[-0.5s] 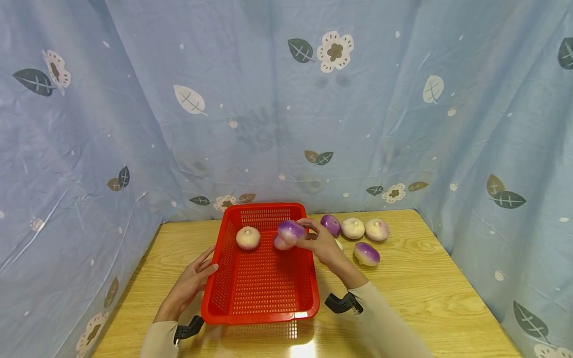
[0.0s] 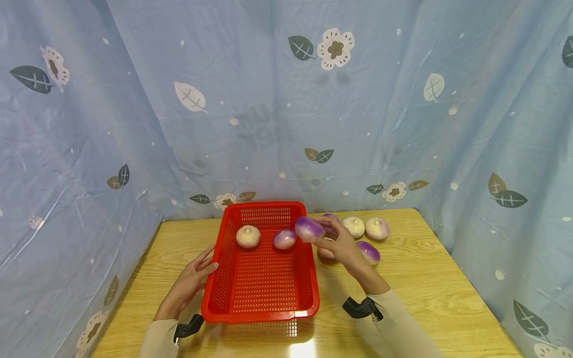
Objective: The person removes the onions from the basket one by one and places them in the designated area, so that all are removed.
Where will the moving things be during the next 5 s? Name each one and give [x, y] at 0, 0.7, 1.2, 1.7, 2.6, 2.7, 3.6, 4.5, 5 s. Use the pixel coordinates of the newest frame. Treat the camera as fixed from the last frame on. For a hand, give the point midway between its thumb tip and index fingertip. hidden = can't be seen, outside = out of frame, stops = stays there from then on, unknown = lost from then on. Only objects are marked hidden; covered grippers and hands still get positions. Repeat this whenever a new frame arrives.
purple onion: [309, 230] [341, 229] [365, 228] [386, 234] [393, 246] [393, 247] [382, 250] stops
right hand: [314, 230] [348, 232] [371, 230] [393, 235] [399, 246] [398, 247] [387, 250] [387, 235] [366, 227]

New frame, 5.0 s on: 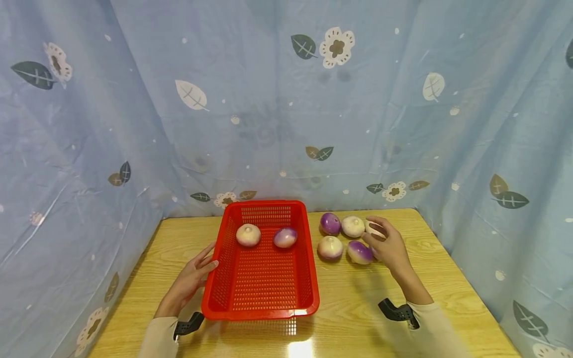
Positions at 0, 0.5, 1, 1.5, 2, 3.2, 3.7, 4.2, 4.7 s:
right hand: [366, 226] [329, 226] [292, 236] [277, 238] [274, 235] [272, 232] [275, 233] [273, 240] [274, 245]

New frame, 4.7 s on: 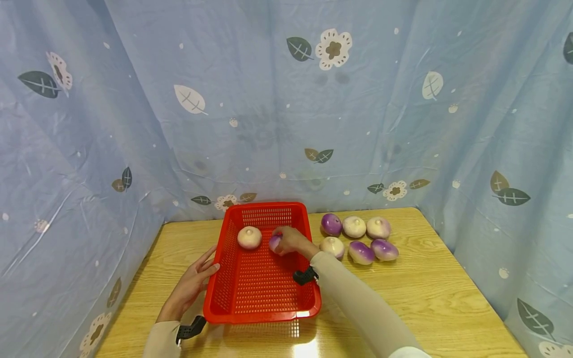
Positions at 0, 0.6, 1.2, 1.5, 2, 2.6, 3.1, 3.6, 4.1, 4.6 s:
purple onion: [278, 243] [274, 242] [271, 242] [271, 242] [278, 247] [282, 256] [284, 266] [299, 269] [318, 267] [338, 267]
right hand: [275, 246] [271, 244] [268, 245] [267, 245] [274, 247] [278, 258] [281, 267] [296, 270] [316, 268] [334, 268]

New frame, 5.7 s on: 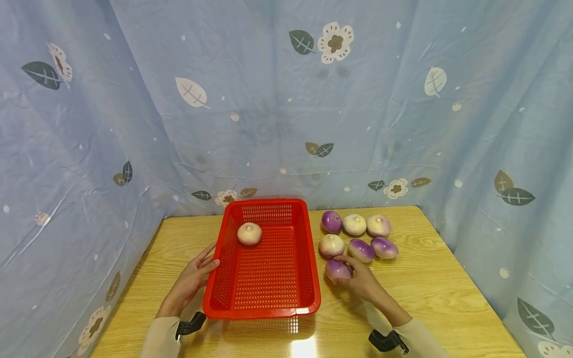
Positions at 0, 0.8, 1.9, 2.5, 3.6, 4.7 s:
purple onion: [338, 271] [332, 278] [347, 285] stops
right hand: [336, 272] [339, 269] [321, 240] [300, 231] [263, 221] [256, 224]

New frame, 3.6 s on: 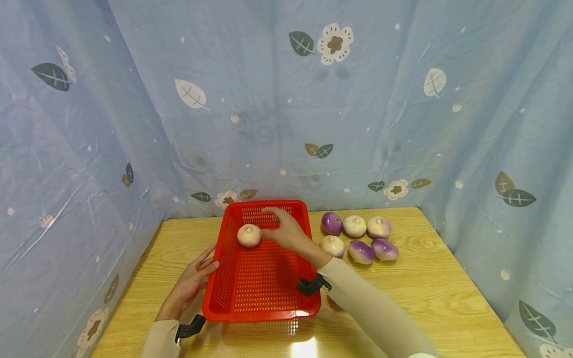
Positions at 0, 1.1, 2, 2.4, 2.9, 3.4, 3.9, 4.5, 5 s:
right hand: [262, 222] [255, 225] [252, 226] [249, 227] [245, 234] [244, 239] [244, 242] [244, 240] [249, 235]

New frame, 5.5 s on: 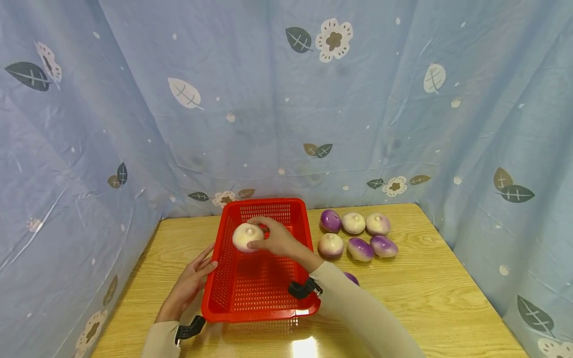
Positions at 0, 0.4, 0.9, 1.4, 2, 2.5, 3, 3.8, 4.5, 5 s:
white and purple onion: [248, 238] [250, 241] [256, 244] [270, 247] [296, 251] [312, 254] [324, 258] [341, 255] [364, 262] [370, 268]
right hand: [247, 235] [250, 239] [256, 243] [272, 246] [300, 249] [315, 253] [327, 256] [346, 254] [369, 260] [375, 266]

